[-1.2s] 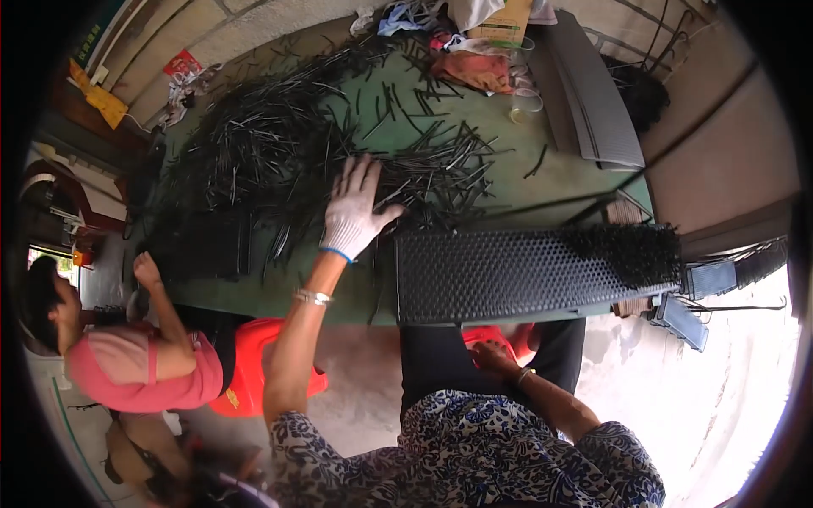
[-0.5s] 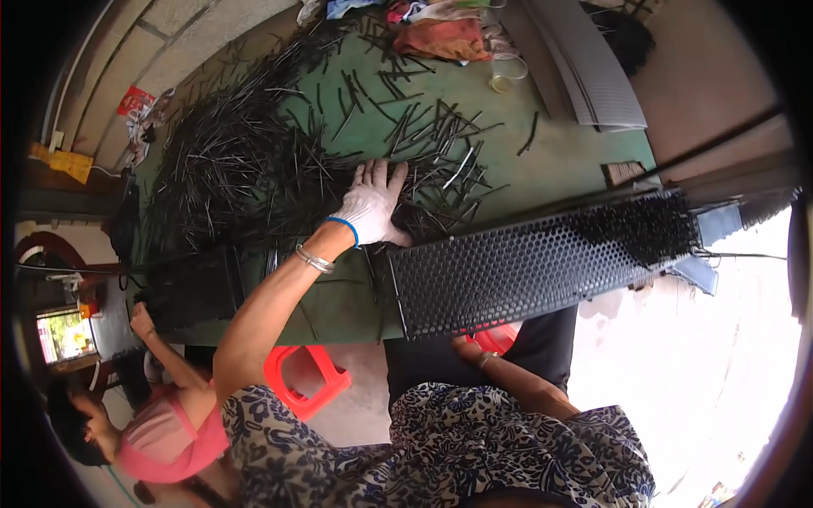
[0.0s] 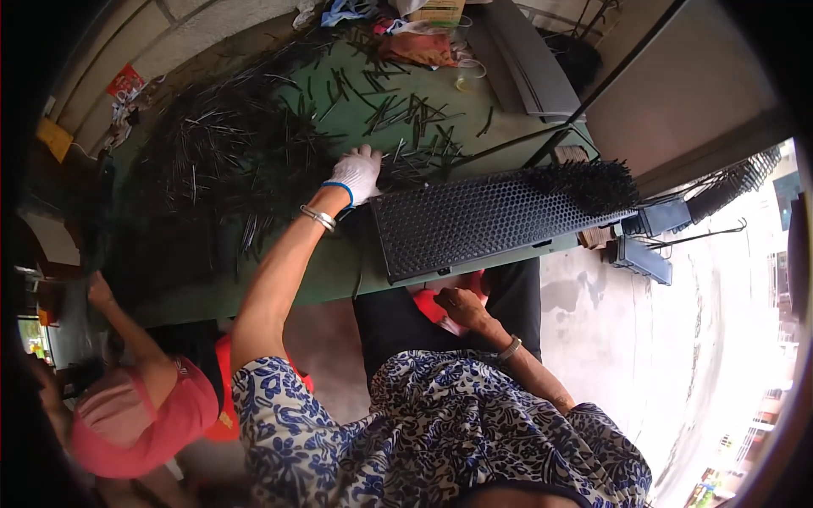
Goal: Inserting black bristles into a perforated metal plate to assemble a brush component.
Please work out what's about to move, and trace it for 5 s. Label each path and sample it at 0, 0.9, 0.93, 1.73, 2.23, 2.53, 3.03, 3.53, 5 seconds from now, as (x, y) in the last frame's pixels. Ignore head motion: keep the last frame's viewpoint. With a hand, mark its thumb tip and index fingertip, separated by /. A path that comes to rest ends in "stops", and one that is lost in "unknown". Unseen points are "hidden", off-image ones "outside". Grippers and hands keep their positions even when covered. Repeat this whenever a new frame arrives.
bunch of black bristles: (381, 170) (322, 148) (320, 147) (318, 164) (308, 165) (307, 169) (324, 167) (325, 177) (308, 211)
left hand: (375, 194)/(372, 157) (308, 130)/(311, 132) (303, 132)/(306, 132) (302, 141)/(308, 141) (284, 139)/(292, 138) (273, 145)/(281, 151) (303, 145)/(316, 139) (315, 156)/(320, 154) (338, 202)/(308, 187)
right hand: (434, 300)/(441, 301) (346, 167)/(350, 144) (331, 158)/(337, 131) (315, 156)/(325, 138) (319, 182)/(336, 190) (334, 174)/(350, 179) (334, 146)/(336, 134) (316, 180)/(319, 165) (300, 191)/(301, 185)

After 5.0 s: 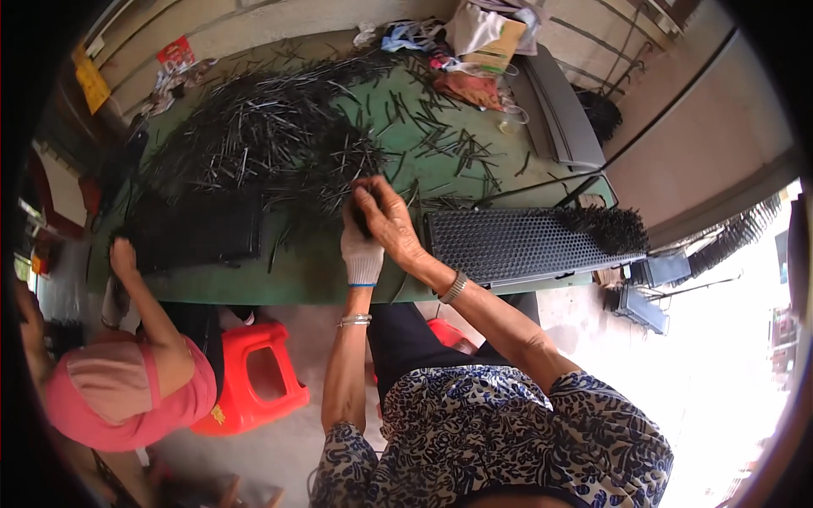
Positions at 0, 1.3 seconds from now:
bunch of black bristles: (361, 213) (341, 204)
left hand: (386, 212)/(359, 193) (325, 183)/(346, 170)
right hand: (361, 192)/(361, 187) (335, 172)/(339, 169)

